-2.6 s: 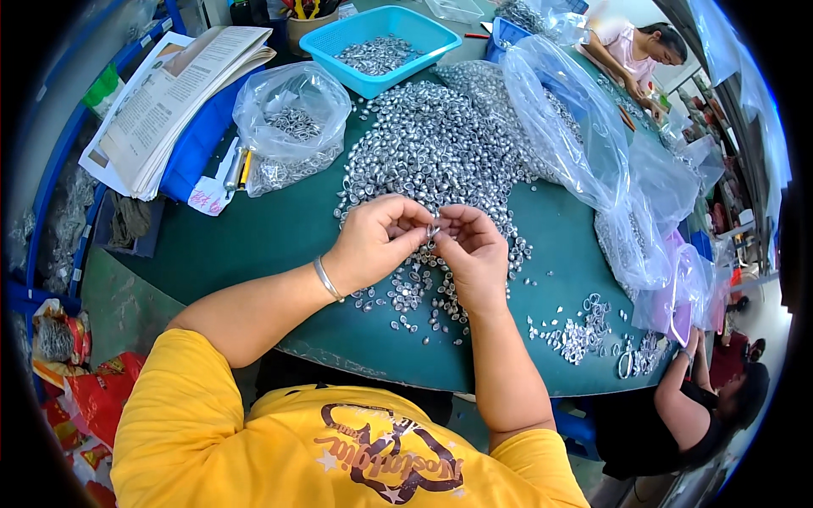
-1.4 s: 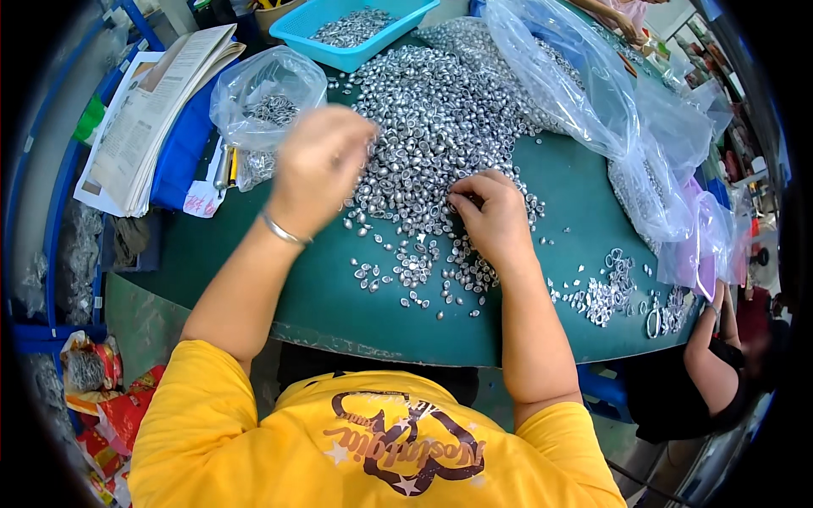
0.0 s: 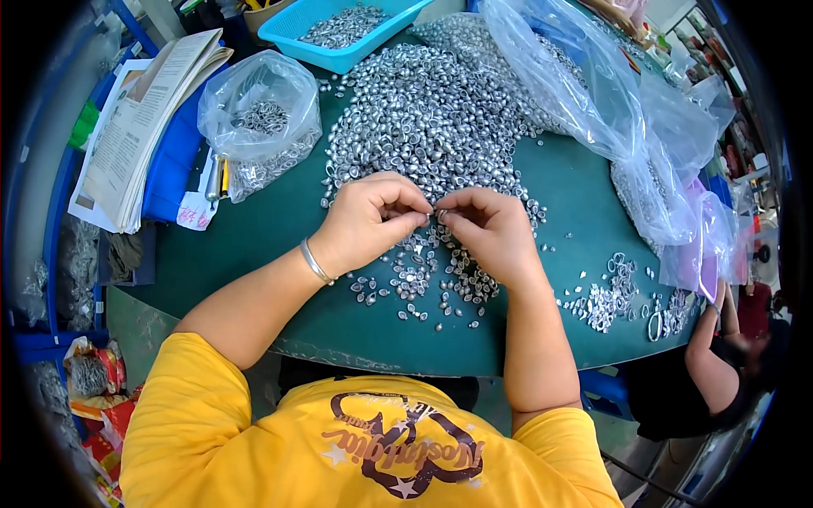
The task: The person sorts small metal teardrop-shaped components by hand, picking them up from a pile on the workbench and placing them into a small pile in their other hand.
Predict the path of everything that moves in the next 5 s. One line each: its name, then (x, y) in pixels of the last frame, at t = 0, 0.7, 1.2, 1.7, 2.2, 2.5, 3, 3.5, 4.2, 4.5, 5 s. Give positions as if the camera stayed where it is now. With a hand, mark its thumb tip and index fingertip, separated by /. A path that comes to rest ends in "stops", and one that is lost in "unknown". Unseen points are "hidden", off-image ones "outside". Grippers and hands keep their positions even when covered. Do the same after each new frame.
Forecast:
small silver teardrop component: (441, 216) (429, 211) (386, 161) hidden hidden hidden hidden hidden hidden hidden hidden
left hand: (417, 216)/(422, 211) (420, 210)/(432, 194) (373, 159)/(389, 150) (391, 192)/(397, 181) (421, 234)/(425, 215) (351, 156)/(359, 153) (406, 213)/(408, 194) (429, 246)/(430, 230) (263, 107)/(267, 97) (404, 204)/(402, 185) (414, 226)/(418, 214)
right hand: (448, 218)/(443, 206) (440, 214)/(448, 204) (462, 200)/(465, 194) (444, 231)/(443, 223) (440, 219)/(434, 213) (425, 229)/(423, 227) (525, 221)/(524, 214) (471, 223)/(464, 216) (434, 252)/(432, 246) (435, 245)/(434, 236) (435, 222)/(436, 212)

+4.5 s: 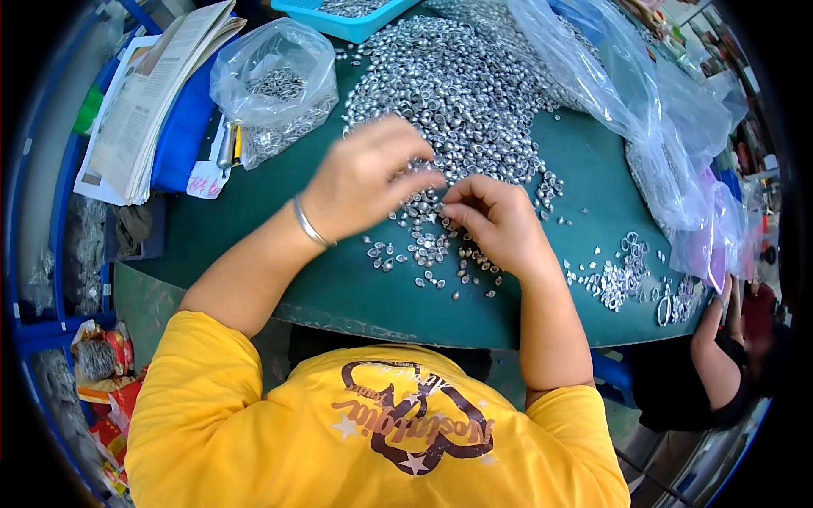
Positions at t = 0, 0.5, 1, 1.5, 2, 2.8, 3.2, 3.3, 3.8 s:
small silver teardrop component: hidden hidden hidden hidden hidden hidden (421, 166) (428, 173) (442, 185)
left hand: (424, 168)/(423, 149) (432, 193)/(437, 181) (440, 183)/(441, 178) (436, 188)/(435, 185) (439, 188)/(442, 178) (390, 191)/(396, 189) (419, 171)/(423, 165) (423, 167)/(427, 162) (435, 181)/(439, 174)
right hand: (454, 213)/(453, 203) (454, 189)/(455, 179) (455, 188)/(454, 176) (457, 188)/(455, 177) (459, 190)/(462, 183) (451, 206)/(448, 195) (453, 198)/(455, 184) (445, 205)/(451, 182) (450, 191)/(450, 184)

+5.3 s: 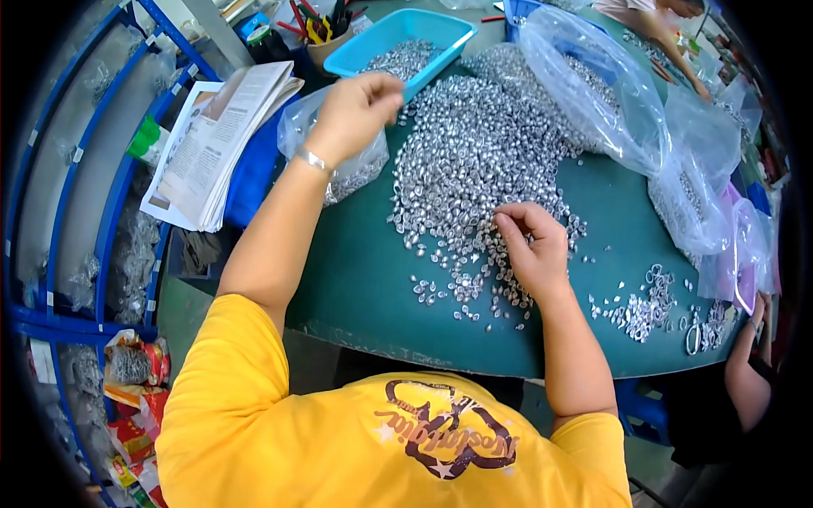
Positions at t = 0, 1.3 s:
left hand: (400, 107)/(396, 94) (447, 253)/(449, 242)
right hand: (498, 222)/(497, 215) (490, 263)/(491, 257)

